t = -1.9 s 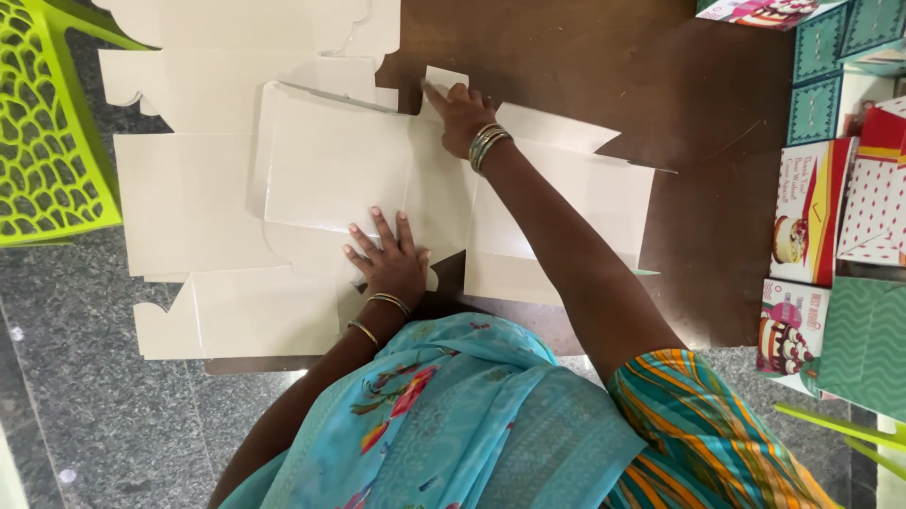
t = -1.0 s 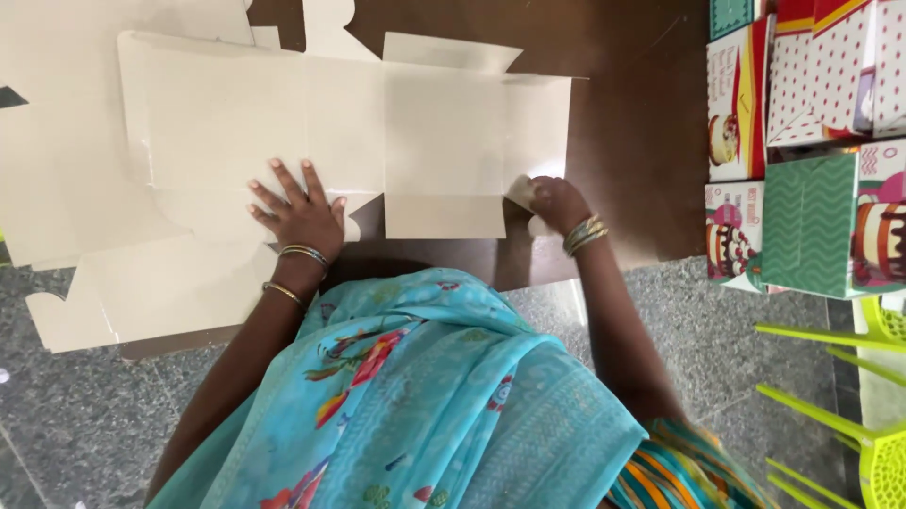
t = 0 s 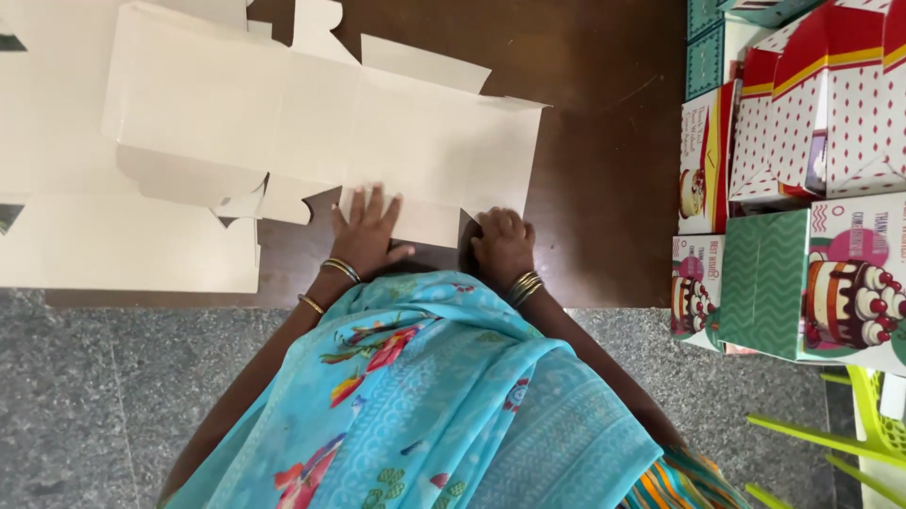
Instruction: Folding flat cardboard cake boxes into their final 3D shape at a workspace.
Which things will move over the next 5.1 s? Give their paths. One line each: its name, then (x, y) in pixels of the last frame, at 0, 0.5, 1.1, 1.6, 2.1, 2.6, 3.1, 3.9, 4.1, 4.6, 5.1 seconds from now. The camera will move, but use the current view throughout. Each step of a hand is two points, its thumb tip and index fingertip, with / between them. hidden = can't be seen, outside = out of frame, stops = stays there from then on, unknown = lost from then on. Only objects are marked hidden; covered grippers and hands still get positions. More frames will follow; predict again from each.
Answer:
green printed cardboard cake box: (333, 124) (420, 99) (396, 91) (383, 107) (380, 109) (375, 115) stops
left hand: (407, 239)/(392, 192) (415, 177)/(432, 161) (420, 204)/(414, 176) (418, 174)/(392, 183) (450, 147)/(435, 152) (437, 167)/(430, 161) (458, 165)/(442, 161) (456, 163)/(446, 164) (454, 165)/(446, 172) (436, 180)/(437, 187) (445, 176)/(434, 178)
right hand: (477, 244)/(484, 216) (498, 254)/(500, 227) (388, 266)/(386, 267) (468, 254)/(487, 221) (464, 247)/(477, 240) (470, 189)/(477, 181) (473, 188)/(481, 171) (470, 181)/(480, 162) (472, 170)/(479, 151) (452, 173)/(457, 189) (458, 170)/(466, 167)

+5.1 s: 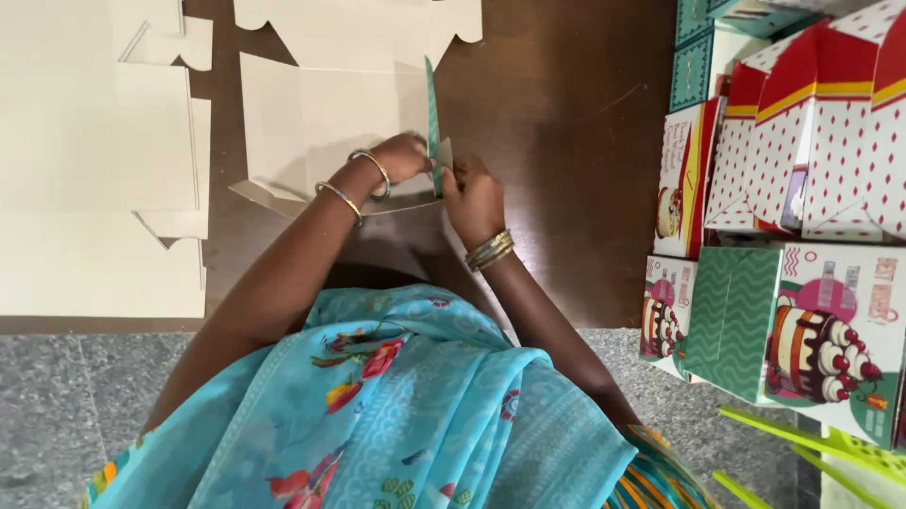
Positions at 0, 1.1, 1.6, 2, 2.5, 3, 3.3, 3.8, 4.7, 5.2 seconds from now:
green printed cardboard cake box: (351, 99) (353, 103) (386, 90) (392, 84) (384, 88) (370, 94) (363, 93) (368, 86) (369, 81) (365, 78)
left hand: (434, 166)/(422, 166) (434, 173)/(426, 177) (422, 175)/(417, 182) (416, 178)/(421, 181) (428, 166)/(419, 176) (440, 143)/(420, 156) (434, 141)/(421, 160) (444, 137)/(432, 153) (453, 136)/(439, 143) (458, 134)/(445, 140)
right hand: (446, 170)/(456, 165) (437, 191)/(440, 187) (436, 219)/(446, 196) (443, 219)/(445, 197) (489, 166)/(483, 163) (491, 56)/(513, 51) (483, 41)/(493, 40) (481, 80)/(485, 99) (481, 87)/(490, 95) (479, 110)/(486, 120)

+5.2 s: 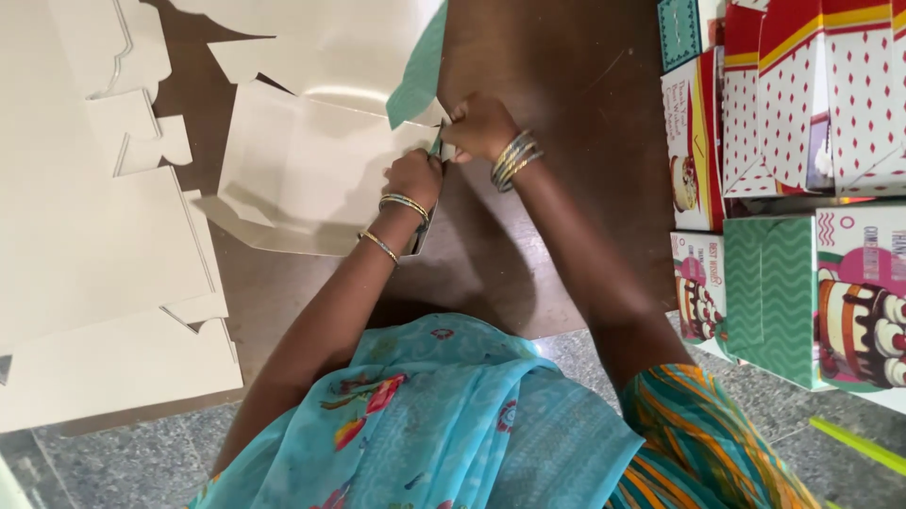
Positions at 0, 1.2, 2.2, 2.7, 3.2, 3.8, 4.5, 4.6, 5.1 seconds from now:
green printed cardboard cake box: (333, 130) (325, 146) (318, 152) (316, 149) (317, 148) (306, 146) (352, 111) (358, 124) (321, 163)
left hand: (437, 156)/(428, 164) (436, 181)/(427, 166) (427, 179)/(421, 175) (425, 178)/(416, 164) (436, 180)/(413, 170) (420, 211)/(409, 203) (381, 217)/(386, 208) (345, 222)/(349, 193) (225, 180)/(223, 167)
right hand: (447, 132)/(457, 139) (451, 130)/(456, 136) (435, 148)/(438, 159) (428, 144)/(433, 154) (445, 124)/(454, 109) (434, 125)/(437, 115) (445, 198)/(451, 147) (425, 251)/(433, 201) (476, 152)/(481, 134)

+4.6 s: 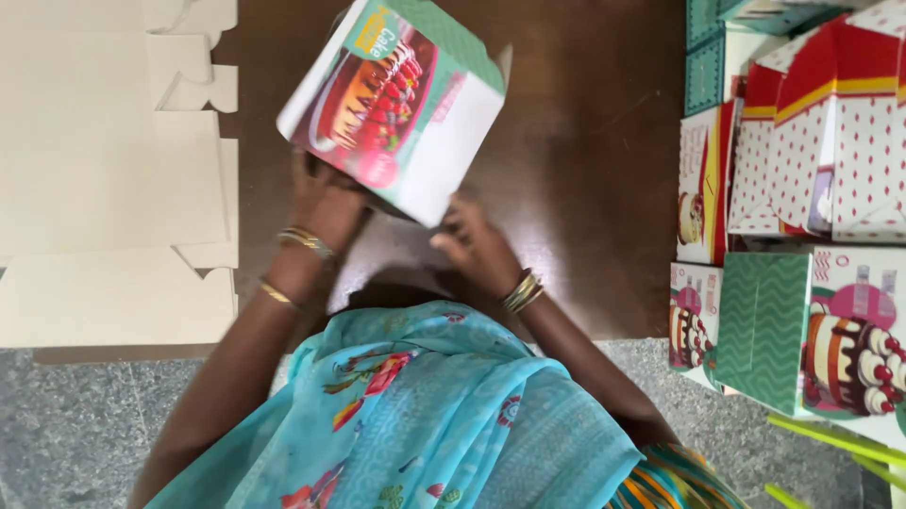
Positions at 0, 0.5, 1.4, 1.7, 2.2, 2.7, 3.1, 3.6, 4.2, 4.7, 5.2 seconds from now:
green printed cardboard cake box: (396, 110) (353, 140) (329, 146) (336, 142) (359, 178) (361, 230) (360, 226) (405, 218) (419, 229) (421, 242) (416, 231)
left hand: (362, 203)/(371, 175) (259, 136)/(259, 123) (455, 164)/(431, 135) (470, 154)/(453, 138) (487, 280)/(493, 265) (456, 369)/(452, 315) (404, 409)/(384, 382) (390, 287)/(420, 249) (465, 290)/(459, 225) (463, 234)/(446, 168) (457, 177)/(437, 187)
right hand: (436, 243)/(452, 197) (501, 160)/(508, 145) (438, 243)/(436, 214) (431, 237)/(430, 231) (429, 235)/(430, 213) (423, 246)/(431, 223) (449, 180)/(452, 172) (453, 182)/(452, 174) (475, 199)/(473, 182) (463, 208)/(478, 205) (453, 210)/(459, 194)

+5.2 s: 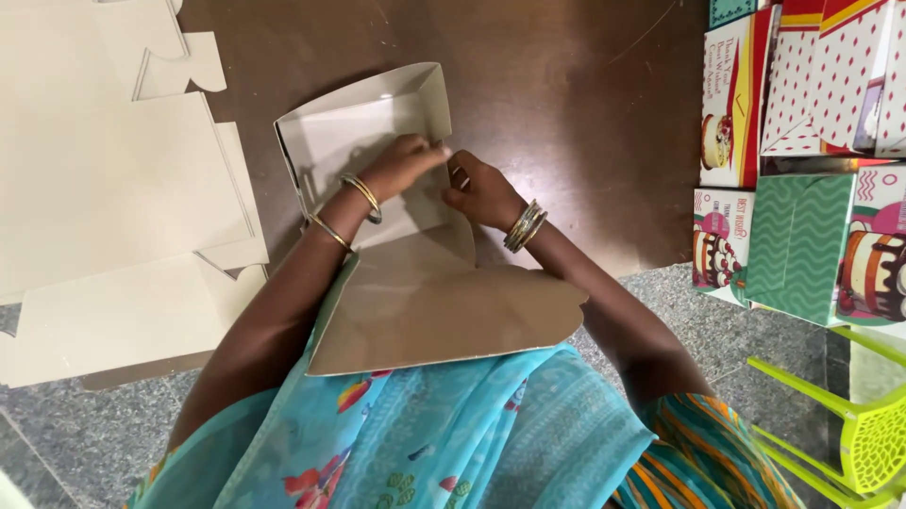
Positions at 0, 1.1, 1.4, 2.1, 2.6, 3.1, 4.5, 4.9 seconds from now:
green printed cardboard cake box: (411, 219) (399, 208) (396, 209) (393, 206) (405, 207) (389, 211) (396, 232) (397, 229)
left hand: (447, 154)/(427, 164) (440, 132)/(428, 118) (410, 128)/(418, 63) (428, 128)/(447, 58) (458, 122)/(464, 92) (428, 127)/(423, 72) (441, 175)/(418, 194) (430, 174)/(413, 185)
right hand: (447, 194)/(451, 175) (432, 207)/(435, 187) (428, 213)/(425, 188) (421, 215)/(422, 186) (414, 224)/(411, 186) (426, 200)/(424, 163) (446, 258)/(464, 231) (472, 254)/(469, 235)

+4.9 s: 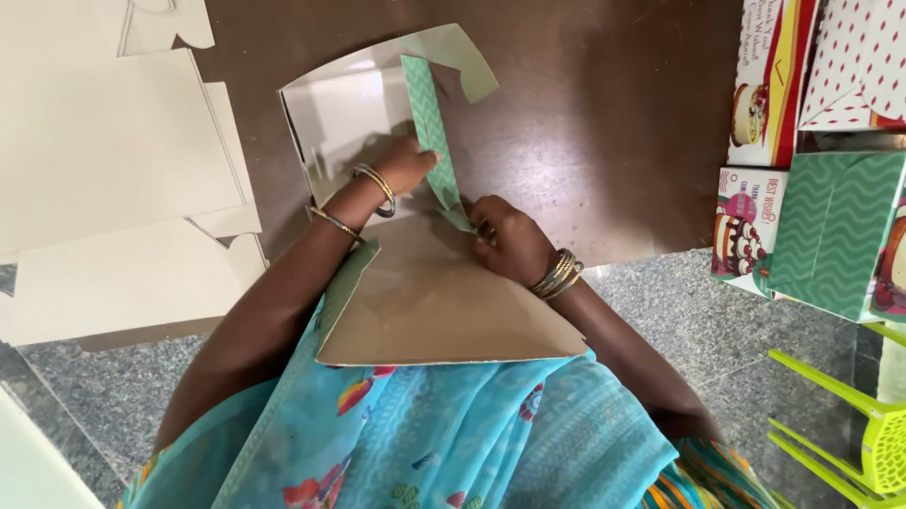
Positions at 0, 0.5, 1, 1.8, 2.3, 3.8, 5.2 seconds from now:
left hand: (439, 156)/(420, 167) (443, 167)/(425, 180) (438, 167)/(427, 172) (442, 173)/(422, 182) (442, 169)/(428, 180) (432, 117)/(424, 137) (449, 127)/(436, 127)
right hand: (480, 241)/(477, 222) (485, 214)/(490, 207) (466, 202)/(479, 204) (461, 205)/(469, 206) (458, 184)/(468, 190) (438, 54)/(453, 61) (443, 79)/(443, 76)

